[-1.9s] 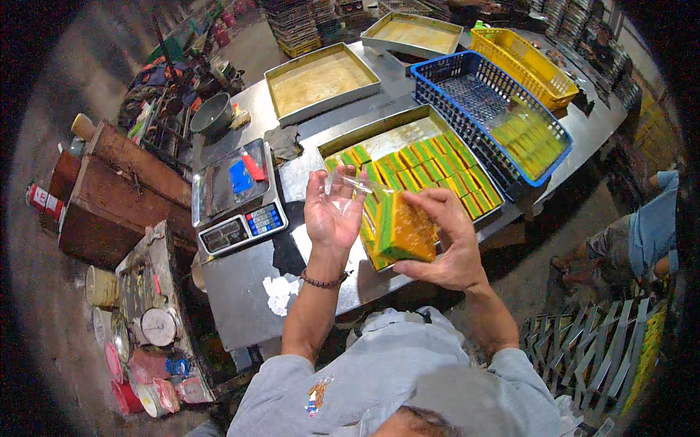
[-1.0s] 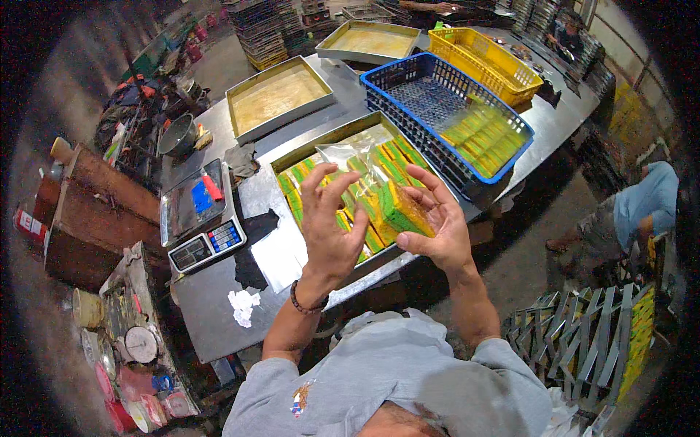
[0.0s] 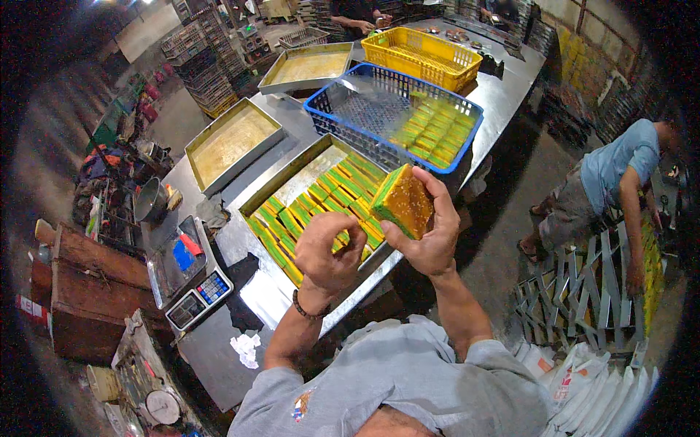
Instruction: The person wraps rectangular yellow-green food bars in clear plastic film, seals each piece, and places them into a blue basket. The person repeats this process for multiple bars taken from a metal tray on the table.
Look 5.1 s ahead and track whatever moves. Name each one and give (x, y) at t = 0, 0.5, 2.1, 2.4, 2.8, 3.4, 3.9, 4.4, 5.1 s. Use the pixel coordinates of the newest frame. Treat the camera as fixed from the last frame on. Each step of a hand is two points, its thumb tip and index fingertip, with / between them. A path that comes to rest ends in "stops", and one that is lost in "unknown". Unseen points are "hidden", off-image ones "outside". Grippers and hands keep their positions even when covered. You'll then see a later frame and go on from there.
yellow-green layered cake slice: (402, 202) (393, 210) (378, 203) (371, 183) (358, 168) (321, 206) (279, 233) (244, 257) (246, 271)
clear plastic bag: (366, 137) (358, 136) (339, 172) (332, 161) (307, 156) (275, 205) (258, 238) (230, 266) (232, 282)
left hand: (355, 226)/(350, 216) (352, 214)/(347, 190) (350, 221)/(348, 217) (347, 208)/(339, 207) (364, 213)/(376, 203) (343, 230)/(287, 193) (311, 246)/(267, 216) (275, 261)/(224, 241) (267, 285)/(218, 248)
right hand: (381, 225)/(413, 172) (379, 242)/(399, 177) (357, 233)/(379, 175) (349, 218)/(380, 152) (349, 199)/(360, 135) (363, 211)/(318, 153) (307, 215)/(268, 179) (264, 232)/(237, 203) (274, 230)/(241, 216)

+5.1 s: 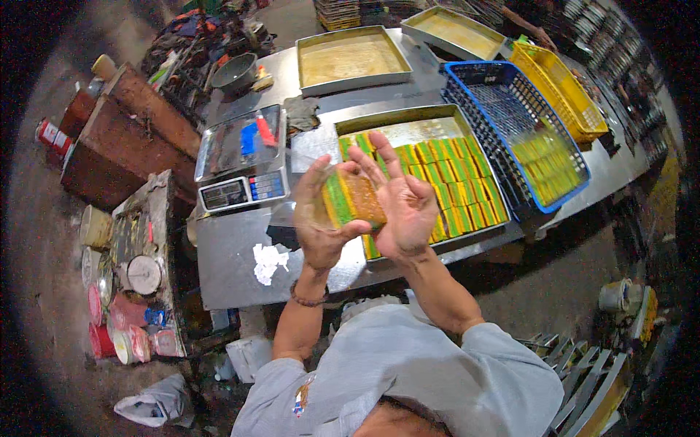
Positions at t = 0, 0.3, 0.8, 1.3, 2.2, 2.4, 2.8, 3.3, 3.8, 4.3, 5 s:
yellow-green layered cake slice: (352, 200) (336, 199) (253, 246) (251, 316) (243, 328) (251, 329) (245, 322) (231, 273) (266, 248) (259, 259) (338, 269)
clear plastic bag: (328, 203) (312, 204) (240, 248) (247, 312) (239, 325) (243, 329) (238, 321) (240, 267) (244, 245) (262, 254) (338, 263)
small white paper label: hidden hidden hidden hidden hidden (287, 260) (291, 253) (294, 242) (344, 253) (325, 244) (406, 225)
left hand: (373, 229)/(326, 157) (376, 229)/(329, 167) (241, 236)/(272, 209) (290, 316)/(310, 310) (305, 325)/(283, 317) (291, 332)/(281, 320) (288, 326)/(277, 314) (289, 278)/(286, 245) (322, 264)/(313, 230) (324, 261)/(316, 225) (337, 291)/(342, 226)
right hand: (413, 177)/(370, 137) (399, 174)/(361, 132) (291, 254)/(281, 195) (300, 312)/(301, 305) (273, 318)/(285, 318) (287, 266)/(290, 258) (291, 252)/(292, 250) (295, 243)/(298, 240) (352, 253)/(350, 242) (337, 244)/(340, 233) (389, 252)/(401, 246)

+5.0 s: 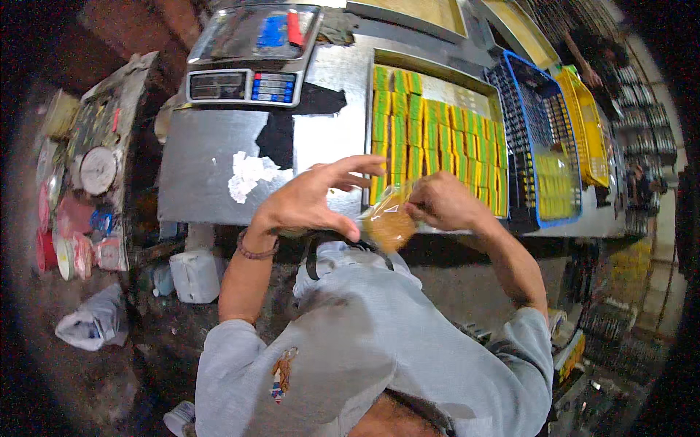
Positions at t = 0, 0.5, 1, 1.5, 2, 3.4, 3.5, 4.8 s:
yellow-green layered cake slice: (388, 223) (477, 211) (552, 187) (548, 143) (530, 148) (558, 146) stops
clear plastic bag: (390, 215) (482, 210) (553, 185) (549, 142) (530, 148) (558, 146) stops
small white paper label: (441, 187) (485, 193) hidden hidden hidden hidden hidden hidden
clear plastic bag: hidden hidden hidden hidden hidden (295, 120) (295, 115) (395, 221)
left hand: (358, 242)/(379, 164) (451, 202)/(458, 194) (491, 187)/(496, 175) (443, 187)/(434, 168) (439, 187)/(425, 167) (290, 125)/(293, 121) (295, 129)/(296, 125) (390, 203)/(384, 195)
right hand: (408, 208)/(422, 205) (514, 214)/(520, 220) (566, 187)/(567, 192) (555, 137)/(560, 141) (534, 139)/(534, 136) (417, 148)/(414, 141) (383, 145)/(369, 152) (403, 201)/(402, 182)

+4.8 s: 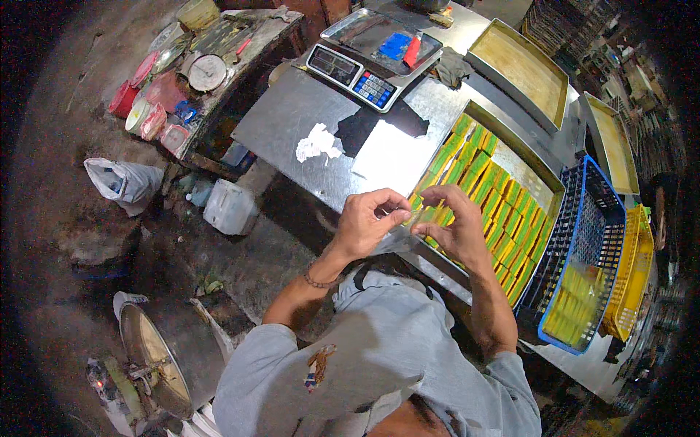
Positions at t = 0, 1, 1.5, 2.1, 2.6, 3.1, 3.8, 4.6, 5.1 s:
clear plastic bag: (402, 232) (418, 226) (433, 240) (427, 245) (430, 253) (430, 253) (409, 253) (365, 206) (400, 184)
left hand: (407, 214)/(406, 206) (423, 210)/(419, 199) (436, 216)/(433, 208) (435, 214)/(425, 209) (440, 219)/(428, 212) (438, 222)/(426, 216) (431, 222)/(422, 215) (310, 190)/(298, 165) (376, 163)/(385, 165)
right hand: (419, 219)/(425, 201) (436, 217)/(438, 209) (450, 220)/(457, 210) (444, 226)/(455, 218) (448, 231)/(455, 222) (452, 235)/(457, 223) (439, 239)/(443, 228) (358, 223)/(346, 197) (385, 222)/(380, 183)

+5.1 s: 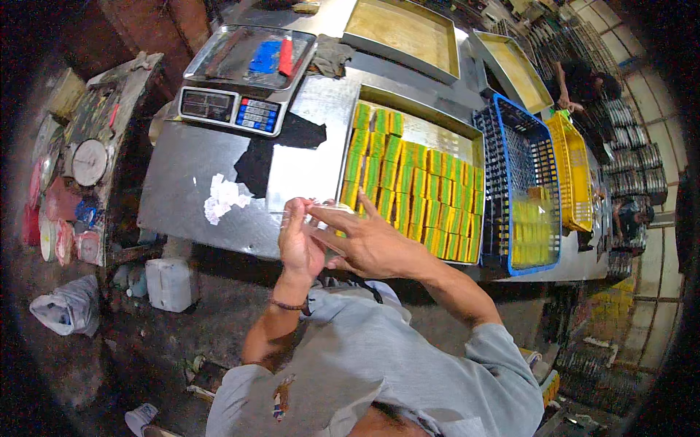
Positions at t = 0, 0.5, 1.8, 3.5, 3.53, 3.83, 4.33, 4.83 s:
clear plastic bag: (326, 216) (267, 250) (308, 235) (486, 184) (492, 182) (530, 167) (558, 167) (565, 166)
yellow-green layered cake slice: (396, 123) (396, 123) (425, 183) (514, 223) (517, 219) (537, 219) (554, 231) (551, 224)
left hand: (293, 203)/(302, 200) (238, 247)/(252, 247) (271, 218)/(286, 219) (464, 136)/(455, 107) (466, 131)/(450, 96) (510, 200)/(545, 171) (536, 213)/(576, 191) (541, 206)/(556, 205)
right hand: (330, 263)/(307, 228) (398, 141)/(402, 110) (421, 197)/(425, 153) (523, 251)/(515, 179) (528, 247)/(516, 178) (534, 242)/(550, 184) (548, 254)/(570, 201) (535, 243)/(574, 198)

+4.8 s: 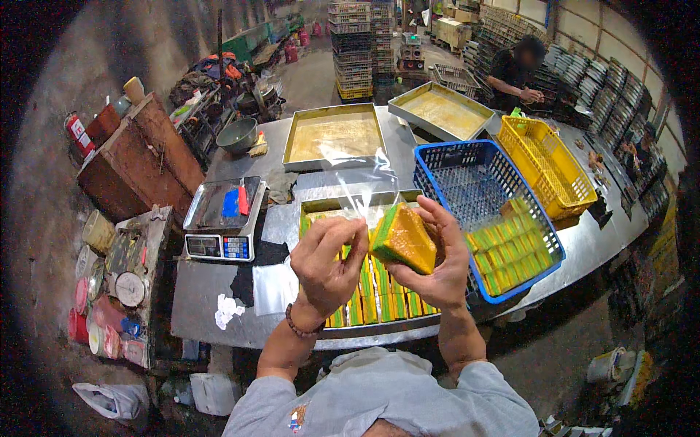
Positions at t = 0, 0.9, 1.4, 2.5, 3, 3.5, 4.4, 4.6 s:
clear plastic bag: (363, 186) (349, 159) (350, 161) (334, 167) (317, 188) (345, 197) (329, 230) (310, 254)
yellow-green layered cake slice: (402, 238) (384, 218) (395, 213) (379, 218) (367, 212) (357, 217) (332, 235) (316, 255)
left hand: (361, 232)/(359, 224) (359, 231)/(353, 226) (367, 234)/(352, 205) (341, 230)/(335, 224) (349, 244)/(344, 241) (347, 243)/(325, 174) (362, 262)/(325, 212) (298, 262)/(296, 225)
right hand: (390, 265)/(420, 198) (360, 237)/(400, 191) (371, 240)/(408, 186) (353, 241)/(395, 199) (341, 239)/(378, 190) (348, 250)/(376, 178) (375, 236)/(348, 190) (350, 256)/(326, 210)

